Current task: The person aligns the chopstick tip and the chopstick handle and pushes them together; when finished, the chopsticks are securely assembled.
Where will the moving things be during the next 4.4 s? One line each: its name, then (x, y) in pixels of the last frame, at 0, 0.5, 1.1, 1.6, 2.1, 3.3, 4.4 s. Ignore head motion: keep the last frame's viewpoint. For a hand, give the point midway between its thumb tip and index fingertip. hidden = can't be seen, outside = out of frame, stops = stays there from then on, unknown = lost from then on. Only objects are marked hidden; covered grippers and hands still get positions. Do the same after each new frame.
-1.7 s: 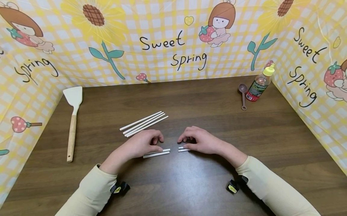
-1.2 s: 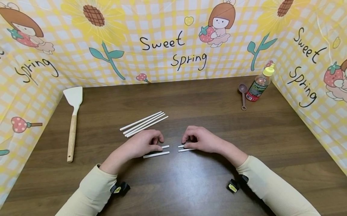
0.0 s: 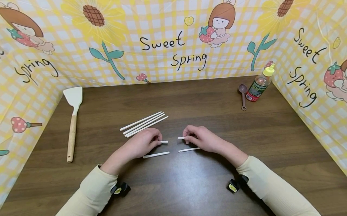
white chopstick handle: (162, 142) (161, 136) (161, 133) (163, 135) (164, 136) (166, 139) (168, 140)
left hand: (155, 141) (155, 136) (157, 134) (159, 135) (159, 137) (161, 140) (163, 141)

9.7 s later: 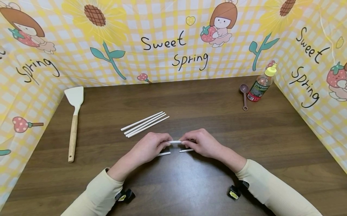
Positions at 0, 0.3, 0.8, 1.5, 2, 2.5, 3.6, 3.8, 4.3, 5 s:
white chopstick handle: (171, 142) (171, 141) (168, 140) (166, 138) (158, 133) (152, 131) (144, 133) stops
white chopstick tip: (179, 142) (180, 141) (180, 140) (183, 137) (176, 127) (168, 122) (160, 120) stops
left hand: (166, 143) (166, 143) (165, 141) (159, 138) (152, 133) (143, 133) (142, 133) (147, 135) (157, 142) (160, 150)
right hand: (175, 143) (175, 142) (175, 141) (176, 136) (178, 134) (178, 135) (177, 137) (176, 139) (176, 144) (178, 149)

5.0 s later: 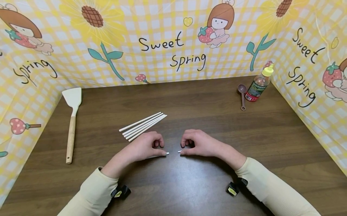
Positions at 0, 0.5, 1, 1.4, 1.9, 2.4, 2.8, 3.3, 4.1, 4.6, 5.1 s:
white chopstick handle: (166, 154) (162, 155) (165, 152) (166, 150) (167, 144) (165, 138) (166, 137) (166, 137) (167, 140) stops
white chopstick tip: (180, 152) (181, 151) (181, 150) (180, 145) (180, 139) stops
left hand: (159, 150) (157, 154) (156, 153) (159, 149) (160, 144) (161, 138) (161, 138) (161, 138) (163, 141) stops
right hand: (176, 150) (178, 152) (177, 149) (176, 144) (174, 139) stops

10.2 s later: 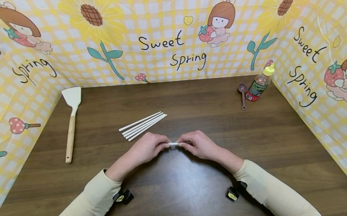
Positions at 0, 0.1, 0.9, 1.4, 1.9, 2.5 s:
white chopstick handle: (171, 144) (171, 144) (167, 142) (167, 142) (164, 137) (153, 130)
white chopstick tip: (177, 144) (177, 144) (179, 141) (179, 140) (181, 132) (167, 121)
left hand: (164, 145) (164, 145) (164, 143) (162, 143) (157, 139) (146, 134)
right hand: (172, 145) (172, 144) (172, 142) (173, 139) (179, 130) (179, 131)

